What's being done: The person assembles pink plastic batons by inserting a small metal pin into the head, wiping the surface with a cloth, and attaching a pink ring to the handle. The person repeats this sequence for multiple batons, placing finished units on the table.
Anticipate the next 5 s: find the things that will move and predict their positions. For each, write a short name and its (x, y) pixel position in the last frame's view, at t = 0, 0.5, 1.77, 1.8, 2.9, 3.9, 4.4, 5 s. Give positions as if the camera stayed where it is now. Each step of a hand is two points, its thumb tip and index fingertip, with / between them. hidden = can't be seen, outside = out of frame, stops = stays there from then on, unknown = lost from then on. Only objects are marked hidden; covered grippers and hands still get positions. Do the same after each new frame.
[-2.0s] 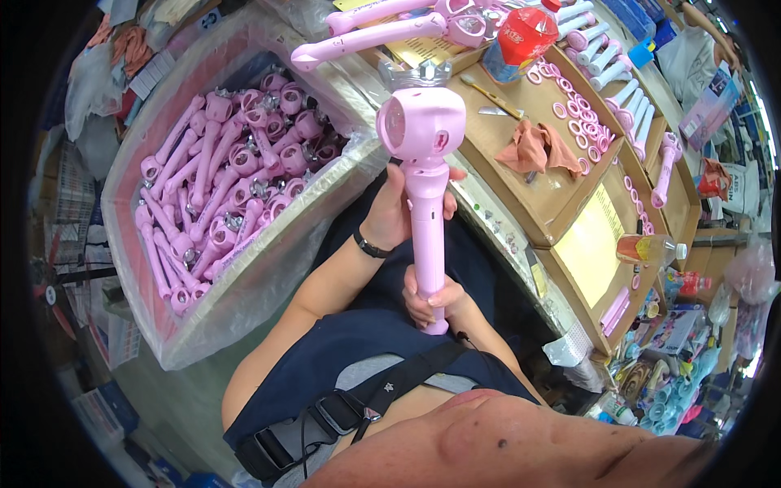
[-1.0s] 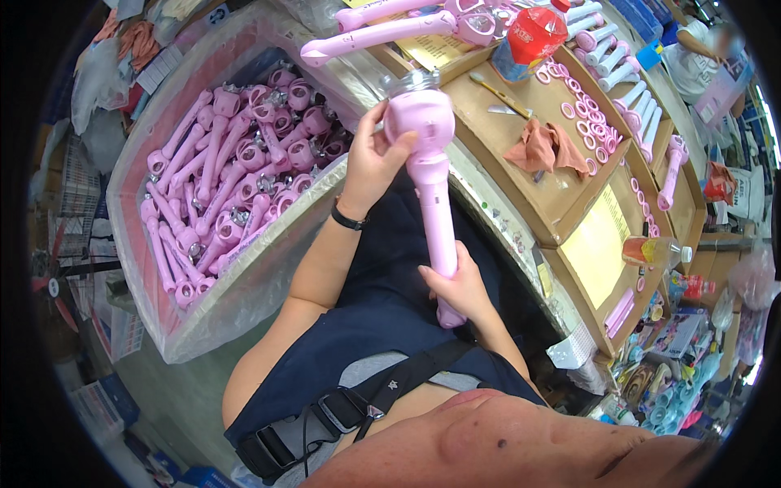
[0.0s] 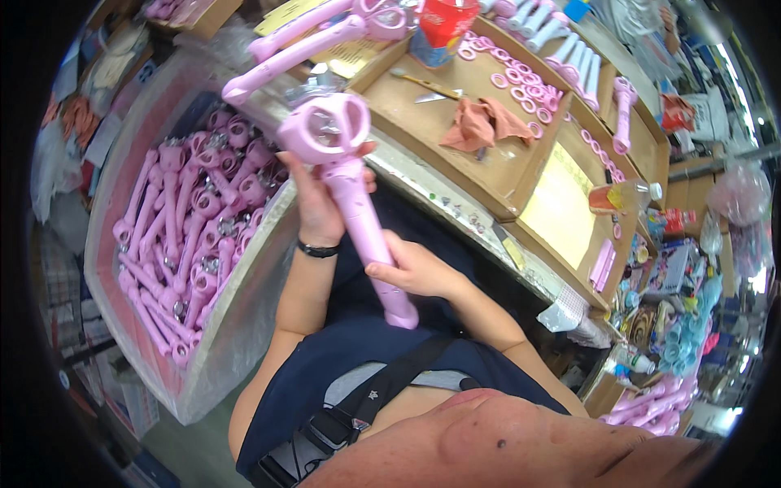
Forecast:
pink toy wand with silver crown: (353, 201) (331, 213) (333, 234) (331, 234) (335, 207) (342, 222) (345, 230) (348, 228)
small red-handled screwdriver: (481, 154) (493, 155) (381, 218) (377, 220) (413, 201) (420, 236) (415, 236) (422, 232)
left hand: (275, 155)/(346, 129) (288, 149)/(357, 155) (335, 253)/(358, 241) (332, 250)/(356, 236) (264, 153)/(351, 138) (332, 219)/(328, 151) (337, 231)/(331, 164) (342, 230)/(333, 163)
right hand: (372, 266)/(372, 242) (487, 162)/(496, 155) (387, 211)/(377, 210) (379, 225)/(372, 220) (406, 223)/(421, 199) (428, 229)/(410, 254) (420, 238)/(408, 244) (415, 243)/(421, 236)

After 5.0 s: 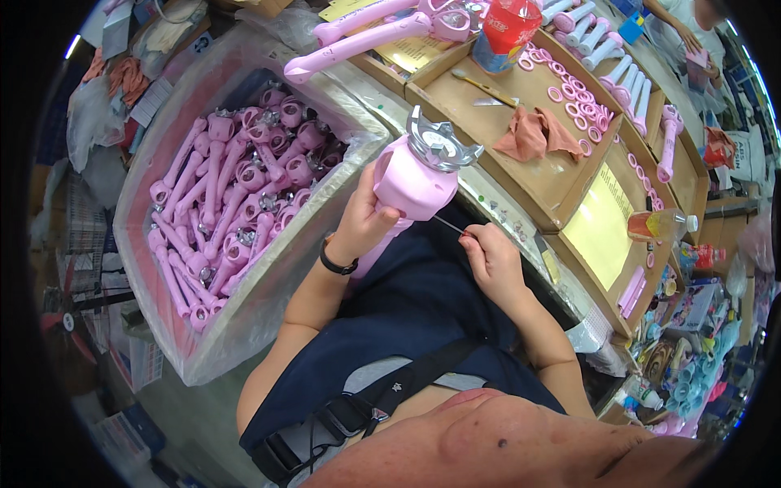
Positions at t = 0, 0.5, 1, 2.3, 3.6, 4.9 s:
pink toy wand with silver crown: (398, 216) (388, 163) (420, 167) (431, 168) (364, 197) (389, 164)
small red-handled screwdriver: (465, 233) (440, 262) (477, 188) (465, 252) (521, 171) (521, 171)
left hand: (394, 216)/(390, 151) (311, 139)/(395, 114) (436, 184)/(433, 161) (445, 175)/(437, 145) (299, 168)/(339, 134) (304, 176)/(330, 135)
right hand: (460, 240)/(466, 235) (408, 274)/(434, 255) (470, 201)/(484, 202) (418, 262)/(449, 253) (594, 180)/(607, 174) (641, 181)/(631, 177)

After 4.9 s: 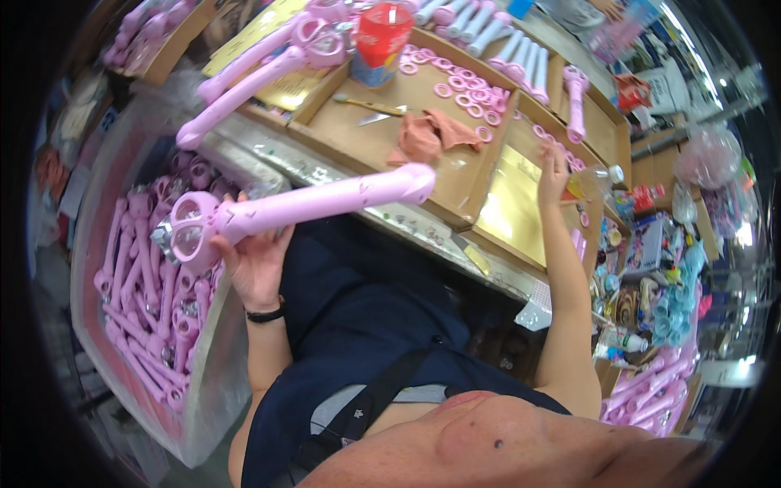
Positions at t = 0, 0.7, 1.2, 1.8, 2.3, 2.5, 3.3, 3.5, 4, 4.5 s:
pink toy wand with silver crown: (287, 210) (311, 238) (310, 238) (314, 238) (284, 248) (273, 206) (328, 157) (325, 156) (340, 190) (333, 208)
clear printed sticker label: hidden (389, 202) (382, 208) (383, 210) (358, 220) (361, 232) (360, 213) hidden hidden hidden
left hand: (213, 244)/(227, 196) (268, 289)/(262, 220) (270, 296)/(254, 224) (277, 298)/(257, 227) (254, 317)/(230, 230) (206, 246)/(234, 159) (318, 173)/(362, 195) (333, 191)/(344, 182) (362, 212)/(338, 179) (303, 196)/(325, 160)
right hand: (551, 149)/(540, 148) (413, 205)/(414, 202) (406, 211)/(409, 207) (402, 212)/(408, 207) (421, 189)/(457, 160) (392, 241)/(390, 205) (352, 279)/(351, 257) (353, 259)/(363, 238) (347, 286)/(353, 270) (346, 305)/(347, 291)

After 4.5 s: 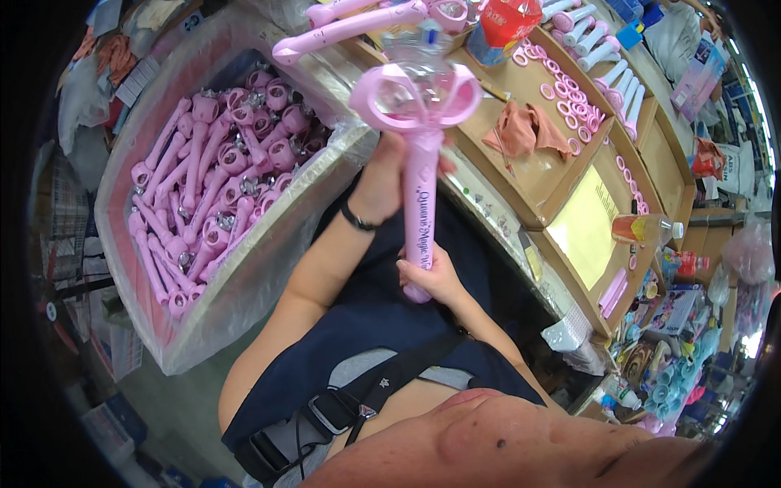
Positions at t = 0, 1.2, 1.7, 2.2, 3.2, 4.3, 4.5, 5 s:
pink toy wand with silver crown: (422, 165) (532, 139) (664, 143) hidden hidden hidden hidden hidden
pink toy wand with silver crown: hidden hidden hidden hidden (169, 264) (340, 188) (340, 191) (356, 183)
salmon-colored cloth: (526, 131) (526, 131) (526, 131) (526, 131) (526, 131) (526, 131) (523, 130) (511, 117)
left hand: (407, 142)/(431, 116) (487, 181)/(473, 94) (345, 263)/(349, 247) (191, 233)/(187, 230) (153, 250)/(156, 249) (281, 152)/(322, 115) (282, 158)/(320, 125) (299, 141)/(346, 112)
right hand: (397, 265)/(402, 251) (521, 258)/(499, 227) (648, 137)/(646, 142) (632, 145)/(652, 148) (477, 142)/(473, 133) (419, 231)/(430, 215) (510, 124)/(522, 118) (557, 91)/(544, 88)

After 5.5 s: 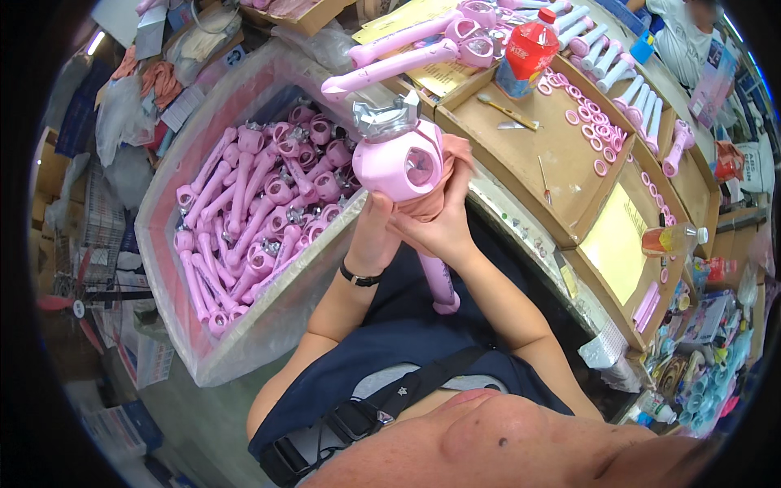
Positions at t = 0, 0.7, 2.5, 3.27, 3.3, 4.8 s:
pink toy wand with silver crown: (416, 213) (413, 219) (395, 189) (444, 250) (445, 250) (449, 261)
salmon-colored cloth: (444, 177) (423, 242) (464, 266) (506, 228) (507, 228) (489, 267)
left hand: (378, 195)/(396, 156) (354, 190)/(373, 156) (400, 170)/(408, 154) (463, 223)/(474, 214) (461, 223)/(475, 217) (444, 227)/(477, 245)
right hand: (390, 212)/(444, 145) (408, 254)/(408, 239) (484, 231)/(472, 226) (525, 167)/(490, 152) (525, 171)/(490, 154) (494, 199)/(488, 188)

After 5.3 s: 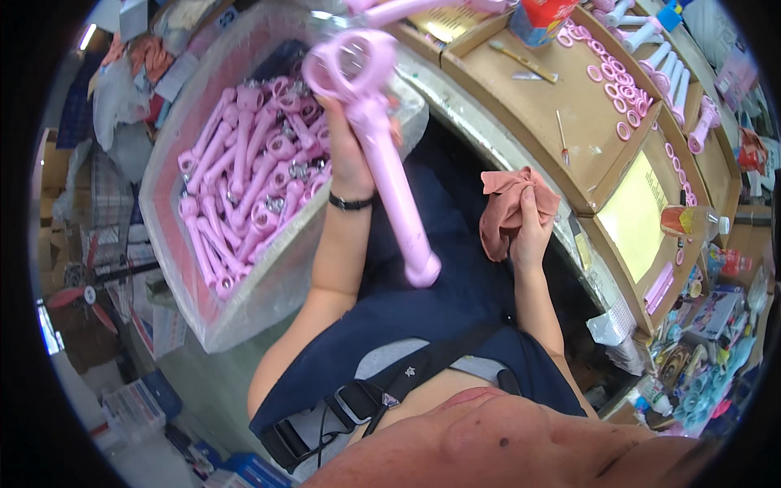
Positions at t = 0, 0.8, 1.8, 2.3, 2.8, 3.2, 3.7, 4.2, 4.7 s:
pink toy wand with silver crown: (379, 146) (407, 164) (361, 154) (378, 165) (379, 162) (363, 158) (383, 154) (387, 149) (351, 152)
salmon-colored cloth: (512, 210) (494, 173) (479, 223) (491, 227) (489, 232) (451, 259) (440, 266) (469, 257) (467, 260)
left hand: (315, 103)/(382, 97) (336, 128)/(416, 113) (283, 115)/(322, 105) (287, 126)/(334, 97) (296, 122)/(334, 103) (312, 143)/(343, 99) (364, 127)/(371, 106) (367, 119)/(380, 118) (322, 134)/(347, 100)
right hand: (529, 189)/(524, 173) (476, 170)/(492, 151) (456, 245)/(475, 205) (463, 278)/(480, 210) (444, 265)/(479, 217) (490, 217)/(454, 211) (462, 247)/(445, 221) (472, 239)/(465, 226) (469, 249)/(471, 236)

